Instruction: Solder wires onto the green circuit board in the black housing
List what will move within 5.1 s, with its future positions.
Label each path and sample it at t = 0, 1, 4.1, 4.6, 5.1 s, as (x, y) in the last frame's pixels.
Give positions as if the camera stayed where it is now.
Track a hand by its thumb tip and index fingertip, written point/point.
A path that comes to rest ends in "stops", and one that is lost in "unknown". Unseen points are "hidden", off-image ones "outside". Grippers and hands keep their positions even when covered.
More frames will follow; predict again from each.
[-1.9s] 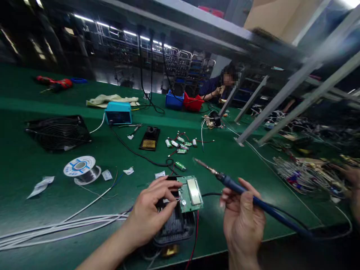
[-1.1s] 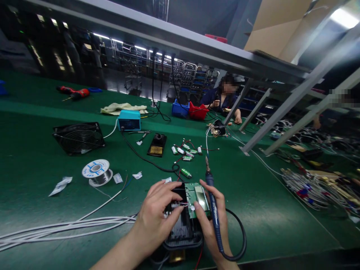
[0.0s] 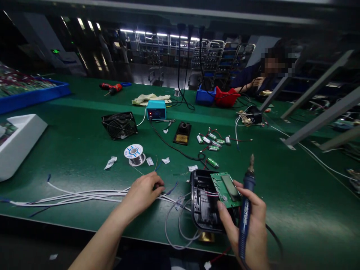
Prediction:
blue soldering iron: (246, 206) (248, 203) (233, 169) (239, 197) (235, 192)
green circuit board with LCD: (226, 189) (228, 190) (211, 177) (214, 180) (210, 177)
white cable with blue wire ends: (104, 193) (110, 192) hidden (137, 168) (127, 170)
left hand: (161, 187)/(162, 187) (157, 174)/(157, 173) unknown
right hand: (222, 201)/(237, 188) (225, 202)/(240, 189) (219, 181)/(219, 178) (224, 203)/(224, 190) (219, 194)/(222, 183)

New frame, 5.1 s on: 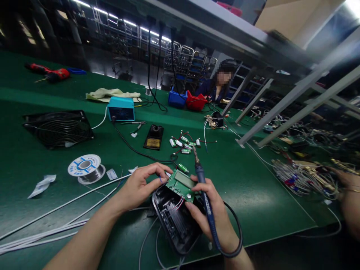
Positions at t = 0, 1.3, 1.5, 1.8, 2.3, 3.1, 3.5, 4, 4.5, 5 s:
blue soldering iron: (205, 197) (228, 206) (228, 206) (228, 206) (228, 206) (233, 205) (184, 192) (176, 168) (189, 185) (203, 198)
green circuit board with LCD: (182, 185) (181, 186) (181, 186) (182, 186) (181, 186) (182, 186) (174, 178) (174, 181) (174, 184) (182, 185)
black plastic housing: (177, 220) (178, 218) (178, 218) (178, 218) (178, 218) (178, 218) (168, 213) (168, 204) (167, 196) (175, 220)
white cable with blue wire ends: (62, 205) (62, 205) (62, 205) (63, 205) (62, 205) (63, 204) (67, 200) stops
right hand: (190, 201)/(194, 190) (228, 200)/(215, 195) (228, 200)/(215, 194) (227, 200)/(215, 194) (228, 200)/(215, 195) (233, 200)/(224, 192) (172, 186)/(170, 179) (166, 172)/(172, 175) (179, 183)/(179, 181) (188, 198)/(190, 184)

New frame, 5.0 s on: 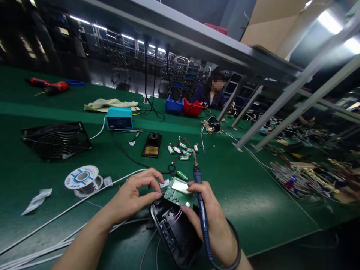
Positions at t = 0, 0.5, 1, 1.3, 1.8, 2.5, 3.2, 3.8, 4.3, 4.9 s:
blue soldering iron: (201, 206) (202, 205) (204, 203) (204, 204) (227, 209) (228, 213) (226, 213) (229, 213) (227, 212) (232, 214)
left hand: (160, 192)/(157, 197) (161, 200)/(158, 204) (162, 200)/(160, 205) (162, 194)/(162, 195) (162, 191)/(161, 194) stops
right hand: (187, 207)/(188, 192) (187, 204)/(188, 192) (188, 202)/(191, 191) (188, 202)/(191, 190) (222, 202)/(219, 189) (225, 207)/(212, 201) (224, 207)/(210, 202) (231, 207)/(215, 203) (225, 205)/(211, 200) (230, 202)/(214, 194)

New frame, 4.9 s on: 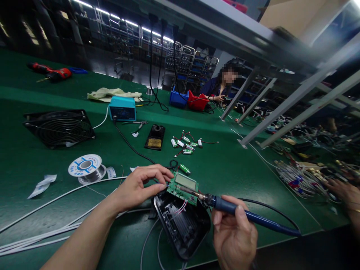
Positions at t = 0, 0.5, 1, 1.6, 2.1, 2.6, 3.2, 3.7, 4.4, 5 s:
blue soldering iron: (239, 211) (238, 209) (236, 209) (235, 209) (234, 209) (233, 209) (239, 206) (217, 196) (217, 194) (223, 206)
green circuit board with LCD: (183, 188) (183, 188) (183, 188) (183, 188) (183, 188) (183, 188) (183, 188) (184, 188) (185, 189) (192, 191)
white cable with blue wire ends: (62, 196) (62, 195) (65, 193) (66, 193) (67, 193) (67, 192) (66, 193) (69, 193) (66, 193) (62, 207)
left hand: (165, 185)/(164, 189) (165, 184)/(162, 188) (164, 184)/(162, 190) (165, 183)/(163, 189) (165, 184)/(161, 190) (165, 184)/(162, 190) (165, 184)/(162, 189) (165, 184)/(162, 191) (166, 183)/(163, 189) (168, 209)/(158, 183)
right hand: (238, 199)/(220, 190) (239, 202)/(224, 195) (238, 203)/(221, 198) (236, 202)/(219, 197) (233, 201)/(217, 196) (232, 203)/(216, 197) (235, 201)/(228, 189) (202, 188)/(203, 178) (199, 192)/(207, 179) (204, 196)/(213, 188)

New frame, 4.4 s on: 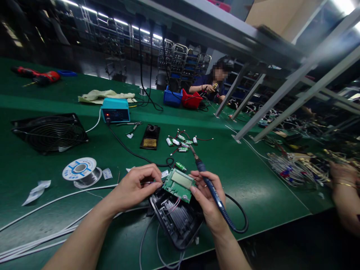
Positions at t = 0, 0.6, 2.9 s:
blue soldering iron: (210, 187) (216, 198) (215, 192)
green circuit board with LCD: (179, 184) (186, 186) (203, 189)
black plastic housing: (177, 214) (178, 211) (188, 206)
white cable with blue wire ends: (62, 197) (59, 210) (59, 210)
left hand: (161, 180)/(159, 186) (165, 205)/(155, 181) (94, 206)/(98, 193)
right hand: (193, 186)/(200, 174) (198, 190)/(206, 182) (199, 190)/(205, 177)

